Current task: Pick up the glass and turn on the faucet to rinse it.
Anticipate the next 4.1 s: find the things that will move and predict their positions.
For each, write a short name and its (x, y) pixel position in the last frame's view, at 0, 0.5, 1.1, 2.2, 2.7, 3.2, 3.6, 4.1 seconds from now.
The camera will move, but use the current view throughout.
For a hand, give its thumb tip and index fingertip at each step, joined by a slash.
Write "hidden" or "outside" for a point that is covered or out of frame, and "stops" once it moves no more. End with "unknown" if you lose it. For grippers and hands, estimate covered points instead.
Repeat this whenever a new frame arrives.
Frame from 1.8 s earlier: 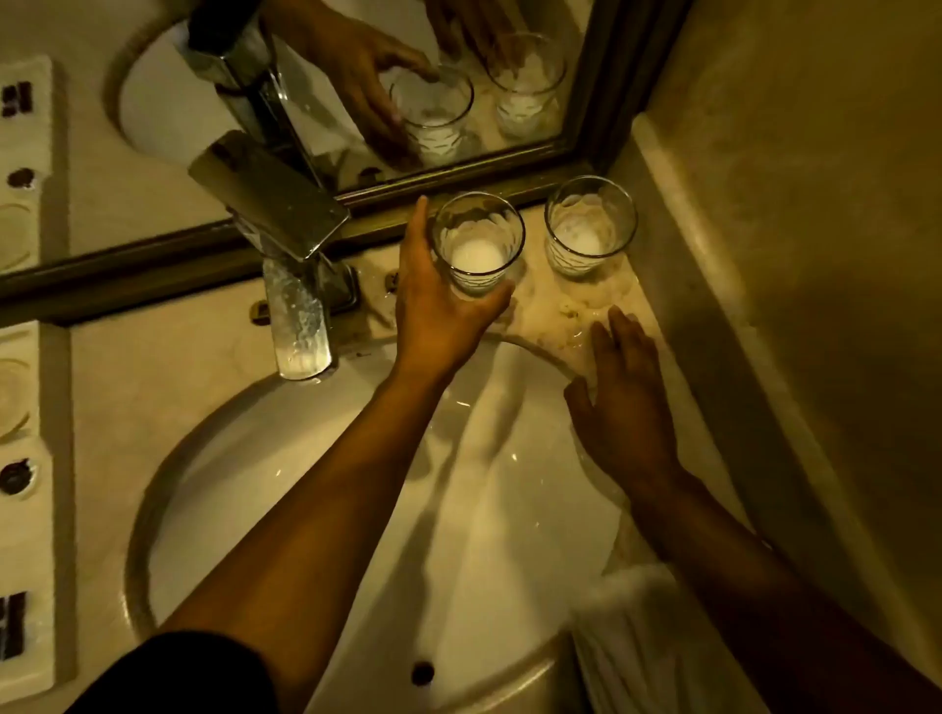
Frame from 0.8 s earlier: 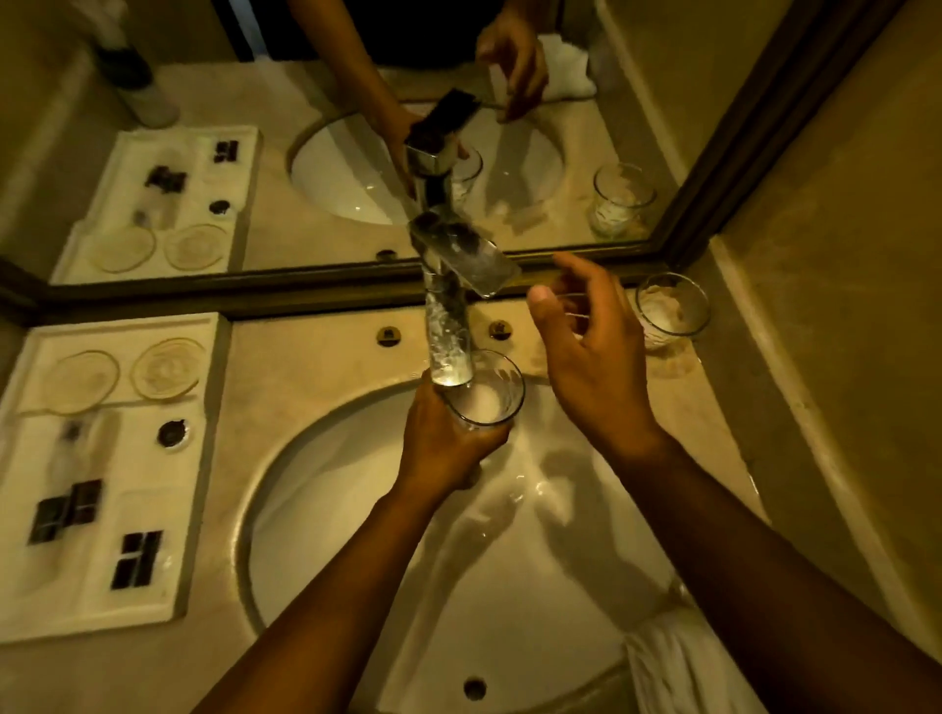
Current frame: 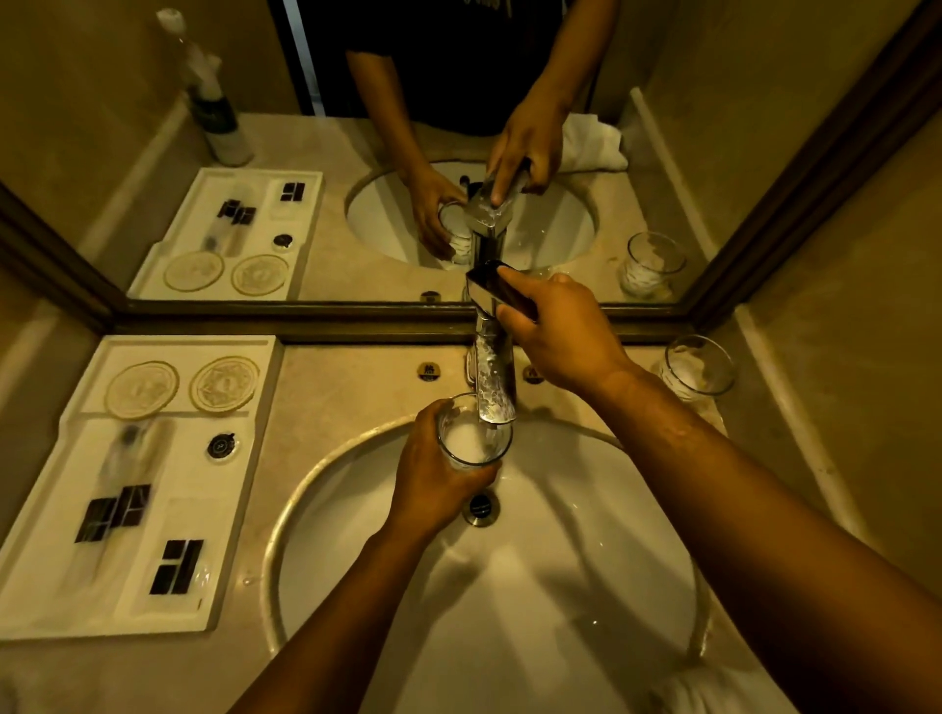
clear drinking glass: (473, 434) (474, 447) (481, 452) (482, 490) (485, 452) (481, 458) (486, 455) (482, 469)
left hand: (502, 462)/(453, 400) (506, 477)/(465, 415) (494, 496)/(480, 425) (493, 445)/(498, 477) (464, 426)/(479, 428) (470, 437)/(484, 467) (472, 438)/(481, 445) (491, 430)/(505, 444)
right hand: (501, 303)/(503, 258) (524, 306)/(549, 254) (518, 498)/(482, 476) (479, 525)/(459, 509) (461, 476)/(447, 462) (460, 486)/(461, 478) (508, 430)/(482, 454) (492, 440)/(481, 455)

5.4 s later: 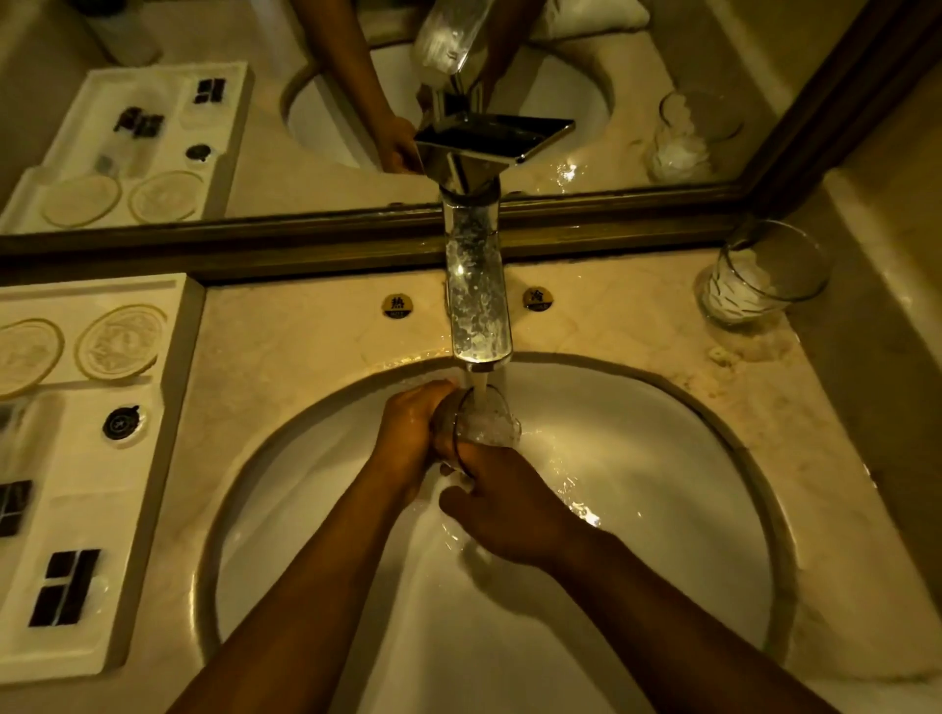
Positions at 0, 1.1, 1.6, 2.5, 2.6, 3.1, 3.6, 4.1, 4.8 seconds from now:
clear drinking glass: (477, 427) (458, 425) (451, 423) (462, 415) (476, 412) (464, 410) (476, 406) (465, 421) (451, 405)
left hand: (453, 379)/(469, 398) (447, 390)/(478, 411) (444, 391)/(466, 427) (452, 390)/(492, 411) (457, 384)/(492, 392) (447, 387)/(474, 384) (456, 384)/(485, 384) (456, 388)/(486, 401) (435, 383)/(478, 406)
right hand: (446, 483)/(423, 458) (437, 472)/(427, 453) (421, 466)/(422, 453) (471, 468)/(452, 439) (455, 451)/(451, 420) (450, 464)/(428, 435) (443, 431)/(441, 432) (468, 466)/(437, 436) (449, 441)/(427, 427)

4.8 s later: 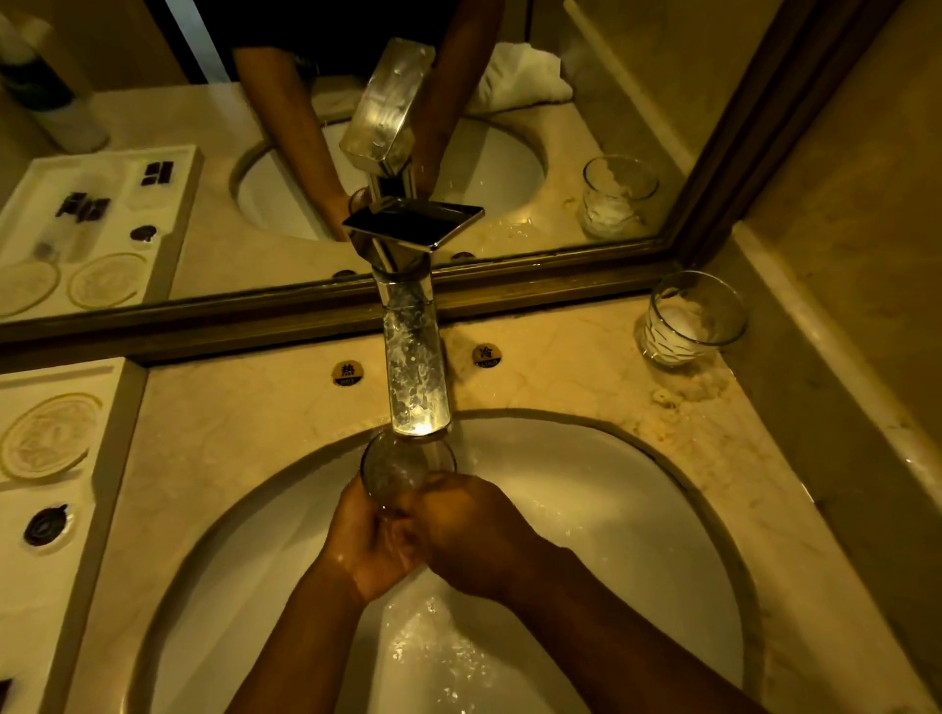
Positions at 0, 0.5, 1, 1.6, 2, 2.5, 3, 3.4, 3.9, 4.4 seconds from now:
clear drinking glass: (406, 471) (425, 459) (431, 465) (433, 478) (461, 461) (451, 481) (437, 502) (439, 488) (478, 537) (530, 509)
left hand: (390, 449)/(435, 470) (398, 447)/(429, 442) (462, 454)/(452, 442) (430, 430)/(464, 444) (458, 436)/(465, 440) (428, 444)/(453, 453) (421, 456)/(437, 459) (421, 501)/(440, 464) (450, 528)/(486, 545) (554, 519)/(515, 485)
right hand: (404, 511)/(383, 497) (386, 473)/(398, 474) (468, 448)/(427, 466) (474, 435)/(444, 481) (465, 450)/(448, 505) (423, 526)/(404, 518) (431, 458)/(440, 501) (405, 536)/(449, 439) (450, 577)/(501, 537) (536, 554)/(554, 508)

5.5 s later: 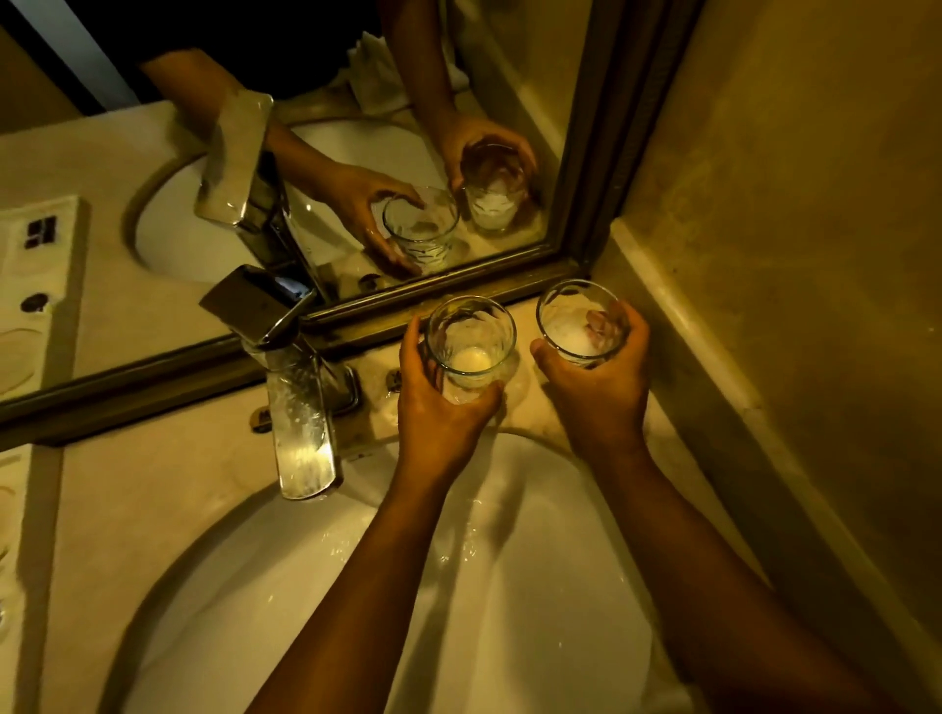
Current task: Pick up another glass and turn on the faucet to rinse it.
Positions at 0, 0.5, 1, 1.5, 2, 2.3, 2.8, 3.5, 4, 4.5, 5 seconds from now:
clear drinking glass: (581, 327) (482, 479) (369, 531) (363, 501) (371, 520) (359, 501) (362, 494) (365, 496) (333, 521) (350, 511) (349, 527)
left hand: (500, 394)/(420, 324) (409, 489)/(440, 487) (334, 499)/(379, 491) (342, 473)/(348, 477) (356, 472)/(393, 501) (344, 486)/(369, 504) (345, 468)/(369, 493) (336, 484)/(358, 476) (317, 477)/(371, 482) (323, 498)/(339, 488) (325, 503)/(369, 549)
right hand: (529, 347)/(611, 306) (429, 528)/(509, 423) (337, 582)/(341, 541) (348, 577)/(324, 550) (377, 568)/(351, 543) (340, 537)/(349, 535) (322, 542)/(332, 527) (312, 536)/(320, 500) (327, 572)/(320, 548) (326, 530)/(328, 548) (330, 593)/(324, 584)

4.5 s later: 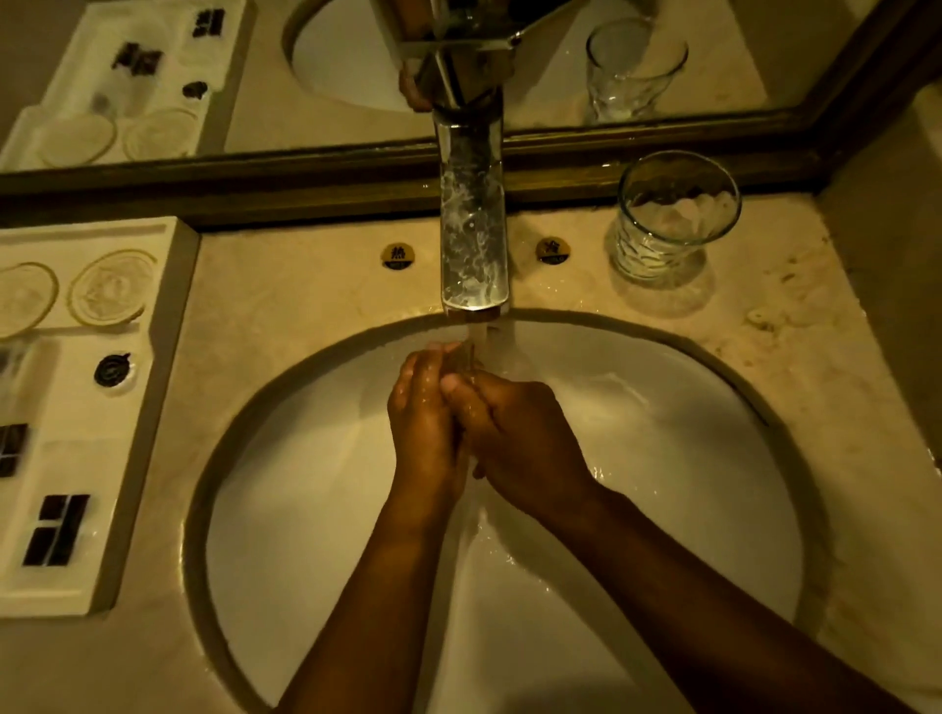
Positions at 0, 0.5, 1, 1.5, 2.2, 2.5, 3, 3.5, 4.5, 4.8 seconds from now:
clear drinking glass: (471, 375) (465, 393) (460, 380) (470, 401) (478, 378) (490, 375) (505, 397) (497, 390) (493, 393) (472, 386)
left hand: (442, 356)/(463, 349) (440, 364)/(481, 422) (445, 362)/(469, 368) (454, 352)/(486, 374) (515, 376)/(487, 343) (457, 348)/(481, 360) (494, 351)/(510, 368) (475, 345)/(492, 359) (482, 355)/(499, 357) (451, 356)/(475, 367)
right hand: (449, 383)/(440, 406) (438, 448)/(428, 441) (442, 358)/(442, 394) (427, 459)/(422, 439) (522, 352)/(481, 377) (486, 370)/(467, 387) (508, 337)/(477, 367) (492, 356)/(470, 381) (496, 356)/(470, 366) (471, 366)/(452, 386)

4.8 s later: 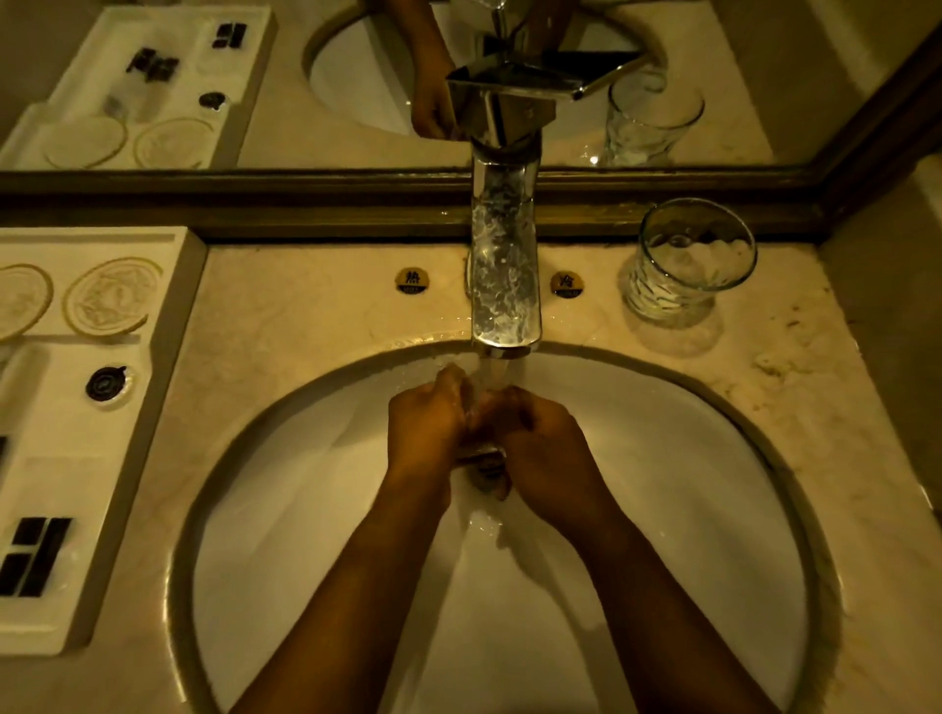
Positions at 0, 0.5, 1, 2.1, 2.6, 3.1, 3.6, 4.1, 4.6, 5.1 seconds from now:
clear drinking glass: (483, 415) (487, 429) (491, 430) (515, 415) (526, 404) (494, 413) (487, 424) (478, 420) (514, 486) (514, 529)
left hand: (460, 382)/(484, 394) (474, 390)/(497, 402) (483, 389)/(508, 396) (511, 368)/(532, 378) (536, 370)/(544, 379) (480, 366)/(497, 375) (478, 378)/(506, 400) (457, 391)/(496, 400) (473, 464)/(499, 479) (467, 476)/(505, 490)
right hand: (485, 395)/(465, 415) (481, 398)/(458, 420) (504, 389)/(476, 415) (560, 394)/(520, 436) (559, 399)/(517, 415) (476, 424)/(470, 423) (440, 464)/(444, 442) (487, 446)/(512, 393) (511, 461)/(503, 483) (495, 487)/(485, 494)

